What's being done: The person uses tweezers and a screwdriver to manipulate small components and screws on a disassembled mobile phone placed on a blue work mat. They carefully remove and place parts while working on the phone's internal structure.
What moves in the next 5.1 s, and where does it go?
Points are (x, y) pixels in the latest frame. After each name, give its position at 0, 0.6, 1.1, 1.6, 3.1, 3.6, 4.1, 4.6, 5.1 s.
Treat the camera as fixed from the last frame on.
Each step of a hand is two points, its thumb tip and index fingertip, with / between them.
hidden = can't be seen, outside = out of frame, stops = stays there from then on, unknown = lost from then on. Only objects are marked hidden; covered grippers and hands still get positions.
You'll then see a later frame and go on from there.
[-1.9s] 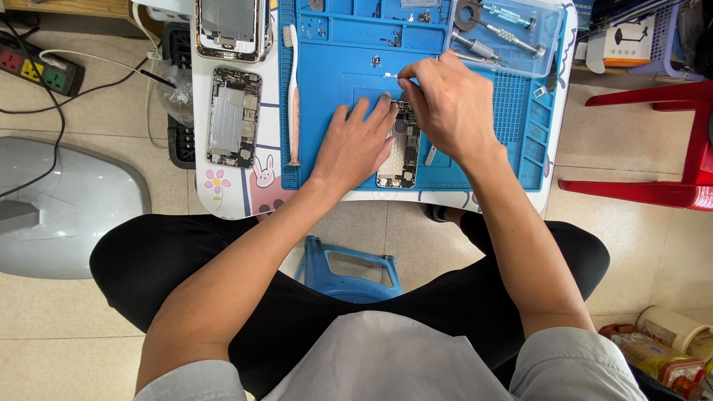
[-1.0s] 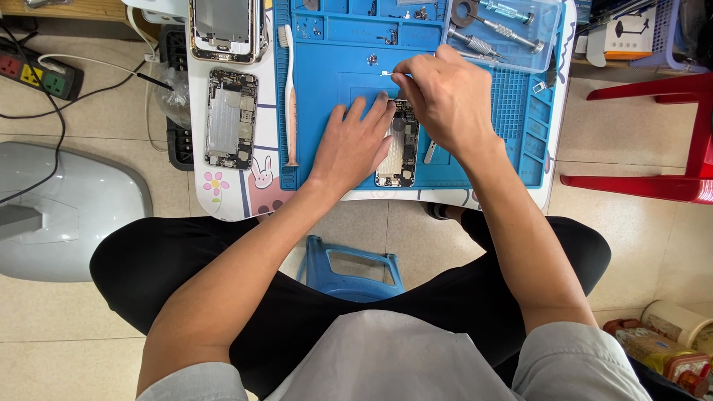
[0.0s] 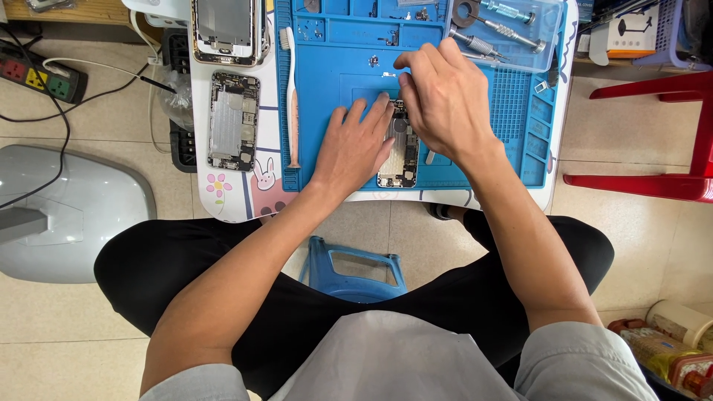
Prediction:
silver precision screwdriver: (404, 85) (406, 84) (405, 87) (440, 74) (425, 91) (419, 88) (414, 92) (424, 90) (428, 83)
right hand: (406, 71)/(405, 68) (401, 69)/(405, 69) (399, 73)/(405, 76) (421, 75)/(445, 48) (400, 86)/(408, 95) (397, 84)/(407, 93) (391, 95)/(402, 93) (398, 97)/(400, 97) (399, 86)/(404, 91)

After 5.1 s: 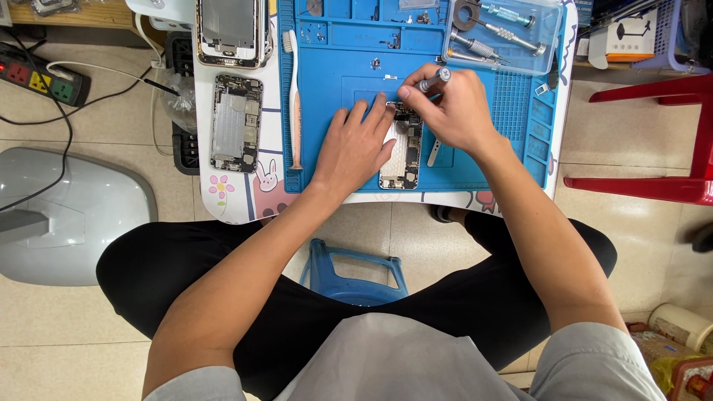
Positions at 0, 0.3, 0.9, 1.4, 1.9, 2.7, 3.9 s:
silver precision screwdriver: (429, 85) (477, 59) (503, 41) (496, 45) stops
curved metal tweezers: (435, 150) (435, 150) (435, 150) (435, 150) (459, 118) (401, 115) (394, 112)
right hand: (400, 88)/(405, 93) (464, 42)/(448, 65) (501, 46)/(506, 30) (496, 51)/(499, 57) (456, 115)/(462, 112) (423, 110)/(412, 110) (429, 96)/(408, 100)

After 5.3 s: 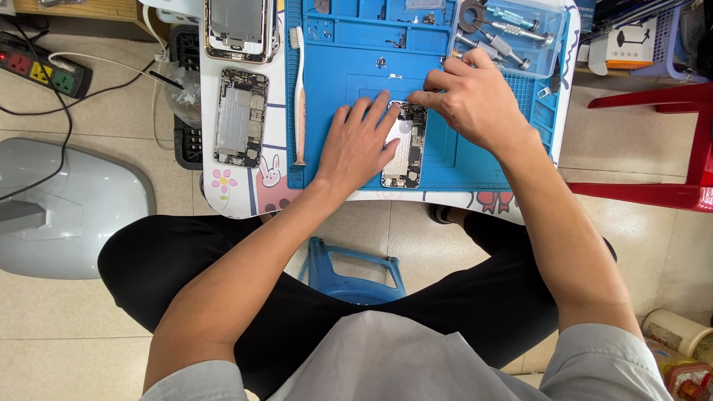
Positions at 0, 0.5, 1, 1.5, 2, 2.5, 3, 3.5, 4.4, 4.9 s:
curved metal tweezers: (437, 90) (436, 92) (467, 74) (472, 42) (442, 61) (434, 58) (450, 65) (485, 123) (495, 127) (481, 155)
tiny metal phone part: hidden hidden hidden hidden hidden hidden (399, 67) (417, 134) (428, 127) (429, 127)
left hand: (398, 139)/(395, 105) (397, 136)/(396, 104) (399, 137)/(397, 105) (401, 138)/(395, 100) (400, 139)/(391, 101) (400, 139)/(391, 100) (389, 113)/(389, 83) (418, 136)/(430, 129) (419, 131)/(428, 127) (417, 127)/(423, 120)
right hand: (426, 93)/(412, 95) (425, 92)/(411, 96) (457, 80)/(457, 69) (456, 48)/(453, 44) (421, 54)/(418, 62) (411, 51)/(409, 58) (428, 60)/(426, 63) (463, 119)/(456, 128) (465, 120)/(463, 124) (445, 139)/(441, 143)

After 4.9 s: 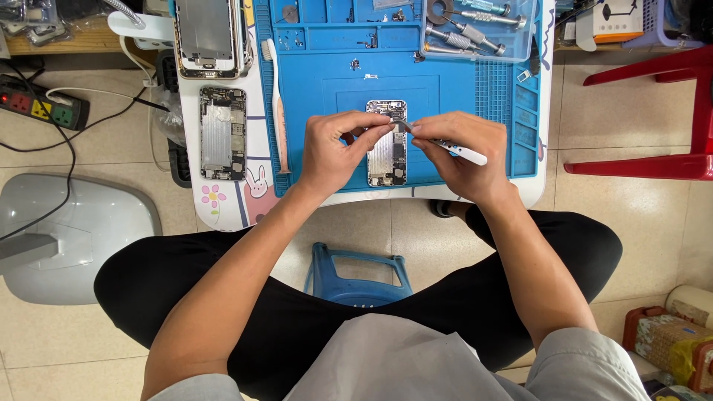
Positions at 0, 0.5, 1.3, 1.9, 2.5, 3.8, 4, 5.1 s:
curved metal tweezers: (448, 146) (443, 142) (440, 143) (439, 139) (433, 146) (410, 109) (405, 108) (403, 111)
tiny metal phone part: (397, 123) (394, 120) (394, 121) (393, 121) (391, 122) (379, 108) stops
left hand: (386, 124)/(391, 117) (386, 122)/(390, 115) (385, 124)/(391, 115) (383, 124)/(389, 115) (384, 126)/(386, 113) (371, 130)/(366, 108) stops
right hand: (414, 133)/(408, 137) (410, 129)/(404, 135) (409, 131)/(402, 137) (408, 126)/(402, 130) (404, 130)/(398, 136) (401, 100)/(397, 107) (398, 100)/(394, 107) (392, 102)/(393, 108)

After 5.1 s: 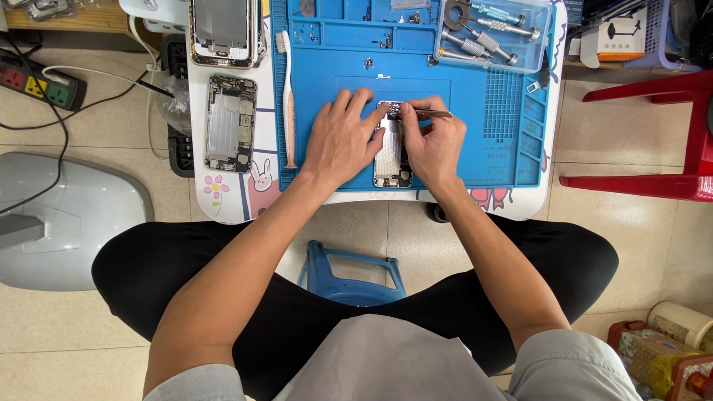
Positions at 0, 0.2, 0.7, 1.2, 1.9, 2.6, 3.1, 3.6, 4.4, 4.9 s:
silver precision screwdriver: (489, 43) (489, 43) (489, 43) (489, 43) (489, 43) (504, 31) (456, 90) (448, 71) (414, 81) (413, 80)
curved metal tweezers: (423, 113) (429, 112) (435, 108) (449, 125) (435, 156) stops
right hand: (406, 104)/(406, 110) (413, 102)/(412, 109) (419, 96)/(416, 101) (446, 125)/(435, 115) (504, 57)/(500, 49) (502, 38)/(513, 26) (443, 100)/(449, 94) (432, 83)/(435, 73) (402, 90)/(405, 82) (401, 91)/(404, 82)

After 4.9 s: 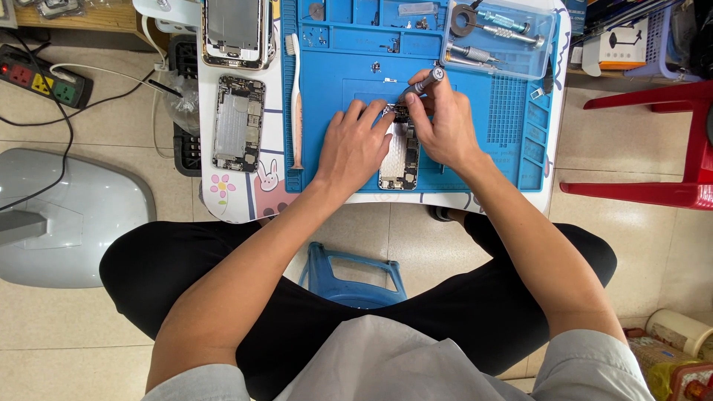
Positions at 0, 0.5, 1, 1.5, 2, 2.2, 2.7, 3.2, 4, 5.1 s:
silver precision screwdriver: (422, 85) (416, 86) (414, 94) (405, 95) (404, 93) (403, 93) (403, 94) (404, 94) (411, 93) (496, 47)
right hand: (410, 95)/(413, 87) (405, 98)/(408, 85) (398, 100)/(412, 98) (413, 85)/(408, 83) (408, 81)/(402, 75) (403, 79)/(406, 82) (401, 76)/(403, 75) (399, 74)/(400, 73) (417, 74)/(415, 68) (506, 47)/(504, 41)

